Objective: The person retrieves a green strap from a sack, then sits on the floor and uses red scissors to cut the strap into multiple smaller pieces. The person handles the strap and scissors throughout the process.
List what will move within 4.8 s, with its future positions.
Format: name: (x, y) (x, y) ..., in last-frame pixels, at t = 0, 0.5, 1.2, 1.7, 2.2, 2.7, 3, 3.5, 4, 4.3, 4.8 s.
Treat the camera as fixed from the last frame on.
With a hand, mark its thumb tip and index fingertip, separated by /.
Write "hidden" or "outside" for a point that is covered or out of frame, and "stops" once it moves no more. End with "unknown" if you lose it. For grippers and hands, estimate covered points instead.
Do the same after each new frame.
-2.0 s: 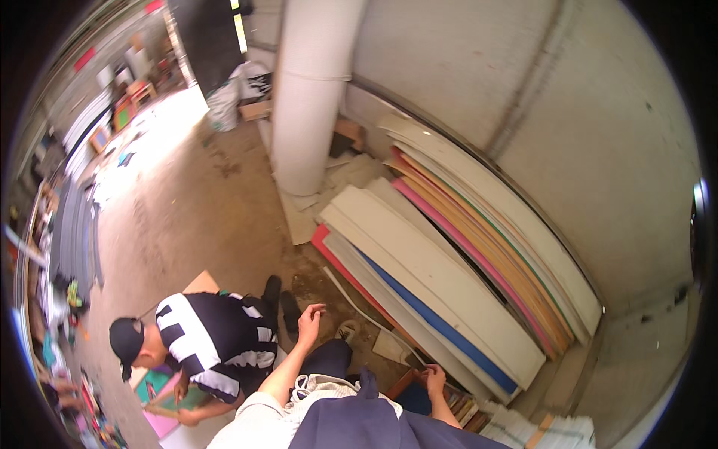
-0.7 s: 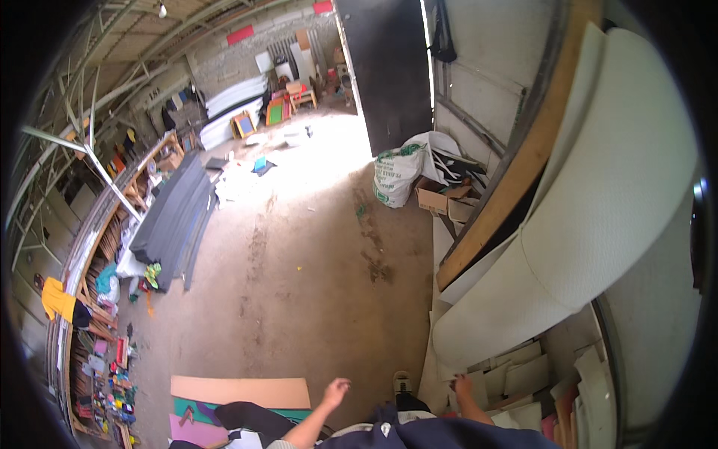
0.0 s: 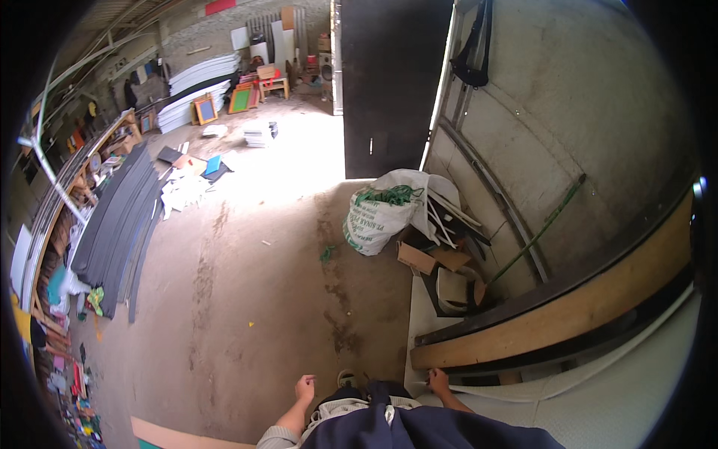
green plastic strap: hidden (396, 188) (397, 190) (394, 160) (402, 105) (414, 116) (412, 103) (401, 82) (414, 71) (406, 110) (415, 105)
left hand: (314, 379)/(315, 376) (340, 270)/(339, 270) (395, 199)/(390, 205) (384, 162)/(384, 166) (373, 92)/(372, 95) (341, 87)/(335, 89) (340, 65)/(332, 69) (318, 79)/(309, 61) (318, 71)/(318, 68) (314, 81)/(326, 94) (339, 92)/(341, 94)
right hand: (431, 372)/(428, 373) (437, 264)/(432, 267) (414, 210)/(414, 210) (404, 184)/(404, 184) (424, 124)/(427, 126) (436, 119)/(441, 121) (441, 111)/(443, 109) (446, 79)/(448, 76) (466, 57)/(469, 58) (451, 113)/(455, 120) (436, 91)/(442, 104)

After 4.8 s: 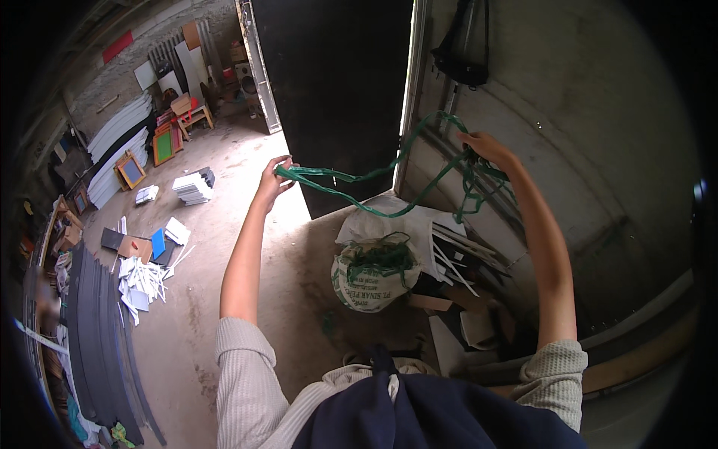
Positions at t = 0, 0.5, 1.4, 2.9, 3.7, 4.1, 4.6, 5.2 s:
green plastic strap: (432, 168) (404, 172) (227, 248) (147, 163) (136, 142) (135, 142) (118, 152) (109, 158)
left hand: (288, 160)/(290, 158) (232, 196)/(231, 193) (210, 245)/(211, 241) (143, 159)/(143, 159) (135, 139)/(135, 141) (132, 141)/(131, 143) (114, 152)/(116, 153) (102, 164)/(102, 167)
right hand: (457, 133)/(466, 152) (449, 150)/(448, 155) (217, 221)/(227, 222) (146, 154)/(148, 155) (139, 133)/(140, 134) (135, 136)/(134, 138) (118, 141)/(118, 140) (111, 147)/(112, 148)

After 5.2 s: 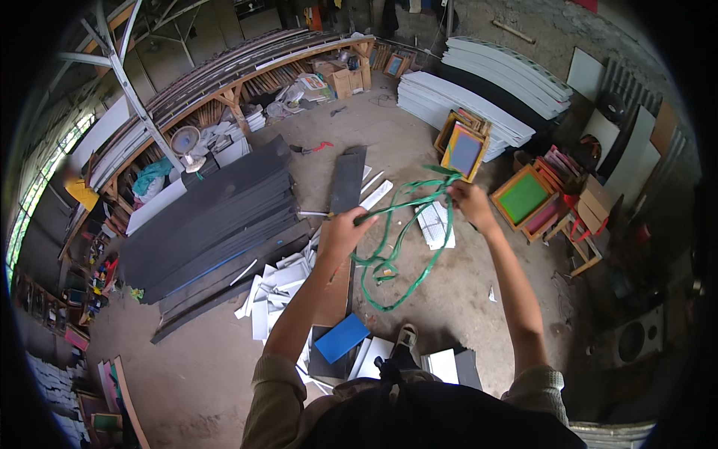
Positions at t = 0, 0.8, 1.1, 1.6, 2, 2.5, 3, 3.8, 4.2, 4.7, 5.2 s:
green plastic strap: (409, 219) (461, 140) (438, 110) (365, 103) (340, 143) (387, 240) (394, 254) (371, 291) (377, 301) (370, 296) (380, 282)
red utility knife: (335, 265) (335, 265) (335, 265) (335, 265) (335, 265) (335, 265) (335, 265) (332, 266) (328, 274) (344, 283) (354, 276)
left hand: (374, 218)/(367, 215) (372, 154)/(371, 150) (402, 112)/(402, 108) (363, 106)/(361, 107) (337, 148)/(333, 152) (365, 226)/(362, 239) (379, 269)/(372, 267) (369, 306)/(371, 304) (366, 316)/(369, 316) (364, 306)/(361, 308) (382, 278)/(377, 283)
right hand: (449, 192)/(448, 194) (479, 123)/(477, 126) (444, 95)/(443, 95) (372, 100)/(370, 101) (337, 113)/(328, 109) (356, 223)/(351, 229) (357, 231)/(346, 229) (341, 257)/(332, 258) (335, 270)/(328, 269) (351, 282)/(351, 285) (368, 273)/(360, 280)

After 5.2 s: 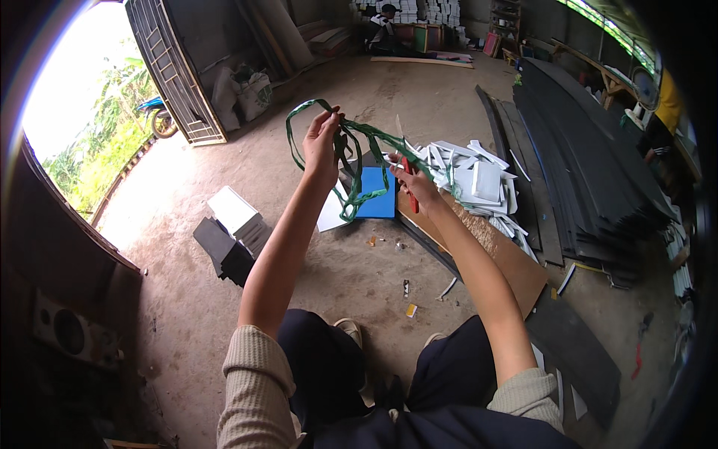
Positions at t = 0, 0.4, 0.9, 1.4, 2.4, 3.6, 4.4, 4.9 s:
green plastic strap: (350, 152) (366, 216) (370, 223) (386, 243) (369, 239) (386, 237) (361, 258) (387, 239)
red utility knife: (408, 174) (413, 198) (407, 204) (412, 194) (434, 224) (429, 232) (461, 256) (415, 220)
left hand: (334, 116)/(335, 109) (340, 164)/(343, 156) (360, 190)/(359, 186) (388, 201)/(377, 190) (356, 184)/(353, 191) (387, 187)/(397, 190) (362, 203)/(362, 220) (370, 183)/(379, 191)
right hand: (390, 170)/(390, 162) (398, 194)/(394, 188) (389, 201)/(389, 202) (395, 193)/(395, 195) (411, 201)/(413, 193) (402, 204)/(394, 188) (457, 225)/(453, 236) (399, 214)/(406, 206)

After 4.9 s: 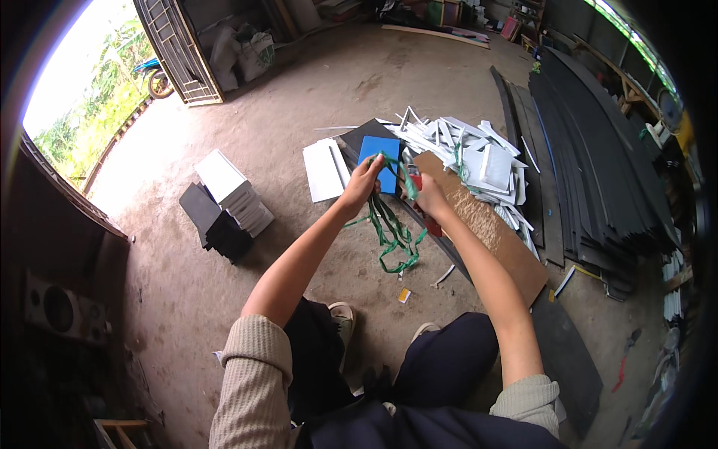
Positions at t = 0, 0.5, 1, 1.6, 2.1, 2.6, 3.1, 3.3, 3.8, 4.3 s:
green plastic strap: (389, 219) (364, 155) (358, 181) (389, 226) (401, 204) (406, 212) (397, 234) (398, 237) (403, 242) (406, 240)
red utility knife: (423, 200) (413, 209) (402, 192) (441, 184) (506, 194) (509, 234) hidden hidden hidden hidden
left hand: (376, 155)/(386, 165) (322, 109)/(332, 98) (314, 126)/(323, 119) (386, 190)/(385, 172) (387, 195)/(386, 189) (382, 176)/(379, 174) (388, 185)/(386, 180) (390, 187)/(381, 180) (411, 194)/(398, 171) (411, 196)/(405, 172)
right hand: (405, 192)/(414, 184) (394, 201)/(402, 191) (384, 181)/(391, 179) (411, 178)/(423, 168) (494, 183)/(501, 184) (494, 180)/(503, 181) (425, 208)/(416, 169) (420, 206)/(408, 178) (418, 207)/(412, 192) (420, 208)/(416, 194)

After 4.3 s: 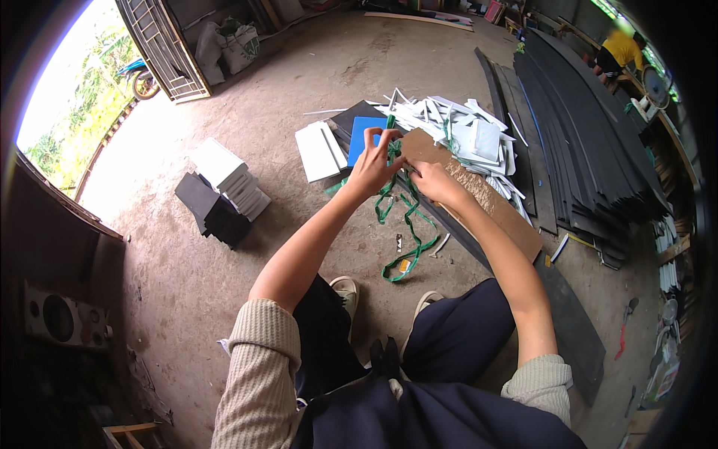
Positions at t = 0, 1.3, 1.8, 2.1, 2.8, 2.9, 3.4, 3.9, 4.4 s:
green plastic strap: (401, 204) (392, 229) (385, 226) (367, 223) (348, 191) (332, 195) (314, 230) (278, 245) (323, 228)
green plastic strap: hidden hidden hidden hidden hidden hidden (230, 245) (205, 291) (215, 298)
red utility knife: hidden (430, 194) (432, 196) (449, 190) (372, 189) (355, 198) (281, 208) (269, 230) (330, 208)
left hand: (403, 161)/(395, 140) (405, 155)/(395, 162) (407, 162)/(399, 165) (350, 154)/(350, 157) (334, 152)/(343, 142) (310, 161)/(318, 147) (190, 233)/(189, 229) (201, 296)/(180, 302) (303, 205)/(310, 207)
right hand: (411, 172)/(407, 161) (412, 162)/(413, 166) (412, 164)/(416, 173) (434, 157)/(437, 166) (347, 174)/(347, 171) (327, 181)/(329, 178) (255, 177)/(258, 178) (254, 224)/(258, 222) (314, 198)/(317, 198)

